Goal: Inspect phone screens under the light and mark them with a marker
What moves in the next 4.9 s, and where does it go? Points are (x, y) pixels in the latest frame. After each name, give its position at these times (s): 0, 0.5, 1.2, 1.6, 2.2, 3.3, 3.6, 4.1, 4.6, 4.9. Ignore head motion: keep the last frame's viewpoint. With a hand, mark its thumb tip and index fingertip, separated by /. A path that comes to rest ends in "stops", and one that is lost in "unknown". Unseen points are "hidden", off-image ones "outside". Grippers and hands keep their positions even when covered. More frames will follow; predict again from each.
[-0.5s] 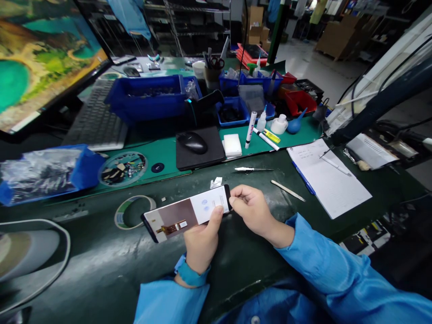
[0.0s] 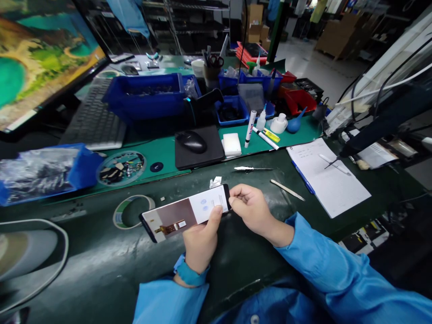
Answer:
phone screen with copper and white backing: (186, 213) (186, 213) (186, 212) (192, 208) (200, 203) (233, 220) (223, 189) (190, 206) (187, 211) (193, 215)
right hand: (229, 199)/(229, 200) (228, 199)/(229, 200) (228, 200)/(228, 200) (231, 188)/(227, 188) (231, 184)/(235, 195) (230, 196)/(242, 206) (237, 180)/(236, 177) (221, 203)/(221, 199) (220, 206)/(221, 200) (223, 198)/(226, 200)

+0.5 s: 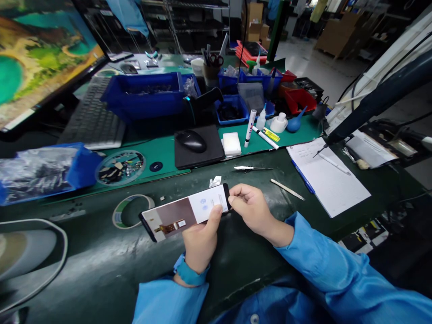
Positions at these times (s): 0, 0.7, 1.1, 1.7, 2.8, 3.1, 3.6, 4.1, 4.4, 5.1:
phone screen with copper and white backing: (186, 212) (186, 212) (192, 208) (200, 202) (233, 220) (223, 188) (189, 206) (187, 210) (192, 215) (199, 221)
right hand: (228, 199)/(228, 199) (228, 199)/(228, 200) (231, 187)/(227, 188) (230, 184)/(234, 195) (229, 196)/(242, 206) (237, 179)/(236, 176) (221, 203)/(220, 199) (220, 206)/(221, 200) (223, 198)/(226, 199) (232, 198)/(233, 201)

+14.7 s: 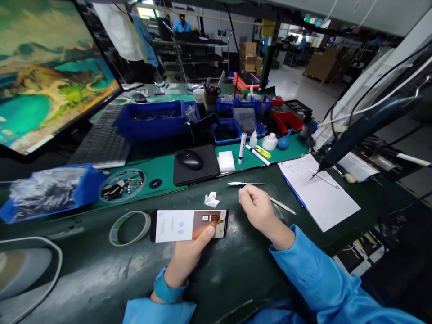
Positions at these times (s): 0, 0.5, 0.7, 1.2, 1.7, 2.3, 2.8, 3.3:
phone screen with copper and white backing: (190, 225) (191, 227) (191, 226) (194, 214) (200, 216) (207, 218) (207, 219) (215, 232)
left hand: (213, 226)/(209, 217) (215, 226)/(214, 220) (215, 225)/(212, 218) (199, 213)/(200, 205) (208, 217)/(206, 206) (216, 221)/(212, 209) (214, 221)/(212, 208) (220, 234)/(224, 221)
right hand: (238, 192)/(241, 203) (228, 202)/(222, 206) (222, 212)/(217, 213) (220, 218)/(215, 223) (225, 226)/(223, 231) (225, 227)/(224, 225) (223, 221)/(224, 221) (236, 196)/(240, 211)

